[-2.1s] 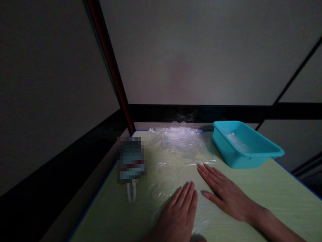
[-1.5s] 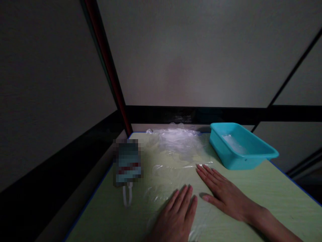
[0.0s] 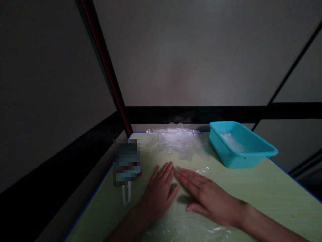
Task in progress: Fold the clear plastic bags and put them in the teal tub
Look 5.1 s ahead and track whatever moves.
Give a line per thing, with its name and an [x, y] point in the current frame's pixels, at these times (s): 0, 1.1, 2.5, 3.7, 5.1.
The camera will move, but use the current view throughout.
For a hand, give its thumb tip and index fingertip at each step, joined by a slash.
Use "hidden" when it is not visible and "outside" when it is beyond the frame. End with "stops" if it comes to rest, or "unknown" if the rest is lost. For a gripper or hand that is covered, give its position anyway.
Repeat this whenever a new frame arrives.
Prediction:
left hand: [178, 188]/[177, 169] [173, 181]/[171, 164] unknown
right hand: [187, 214]/[177, 177] [205, 186]/[198, 163] [191, 210]/[184, 176] [203, 193]/[198, 166] [210, 178]/[204, 159]

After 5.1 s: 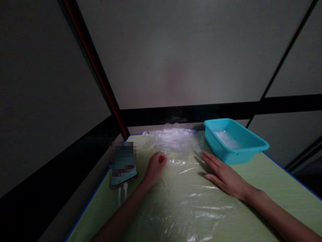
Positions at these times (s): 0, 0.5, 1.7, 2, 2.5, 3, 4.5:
clear plastic bag: [184, 200] [189, 205] [187, 206] [189, 205] [188, 205] [187, 204] [184, 199]
left hand: [169, 155]/[167, 152] [173, 182]/[175, 183] [181, 209]/[188, 180] [183, 211]/[189, 182] [180, 199]/[182, 174] [173, 185]/[176, 174] [180, 186]/[181, 188]
right hand: [206, 176]/[200, 158] [203, 180]/[196, 160] [198, 207]/[188, 174] [210, 193]/[202, 165] [209, 187]/[201, 164] [207, 191]/[196, 178] [196, 232]/[188, 235]

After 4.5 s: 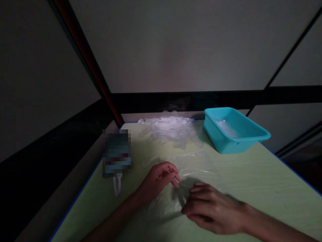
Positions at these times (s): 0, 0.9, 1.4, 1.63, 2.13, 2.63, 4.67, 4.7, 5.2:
clear plastic bag: [181, 186] [181, 184] [181, 184] [182, 185] [182, 186] [175, 194] [187, 191] stops
left hand: [178, 174]/[178, 176] [184, 190]/[180, 197] [177, 178]/[177, 183] [164, 165]/[168, 165] [164, 165]/[168, 156] [168, 170]/[171, 158] [192, 214]/[201, 200] [187, 206]/[196, 188] [179, 206]/[182, 172]
right hand: [191, 217]/[183, 219] [188, 212]/[186, 213] [205, 194]/[204, 196] [210, 169]/[199, 169] [205, 192]/[194, 192] [202, 229]/[182, 215] [197, 181]/[186, 166] [197, 184]/[184, 167] [196, 220]/[181, 177]

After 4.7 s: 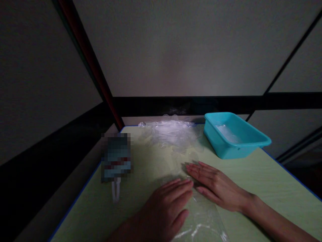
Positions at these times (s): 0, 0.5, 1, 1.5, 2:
clear plastic bag: [187, 198] [186, 200] [187, 203] [187, 205] [188, 208]
left hand: [187, 214]/[196, 195] [178, 214]/[182, 178] [158, 175]/[178, 165] [159, 174]/[181, 169] [156, 165]/[178, 165]
right hand: [197, 191]/[185, 172] [197, 230]/[182, 183] [217, 171]/[193, 167] [200, 181]/[182, 177] [202, 177]/[185, 178]

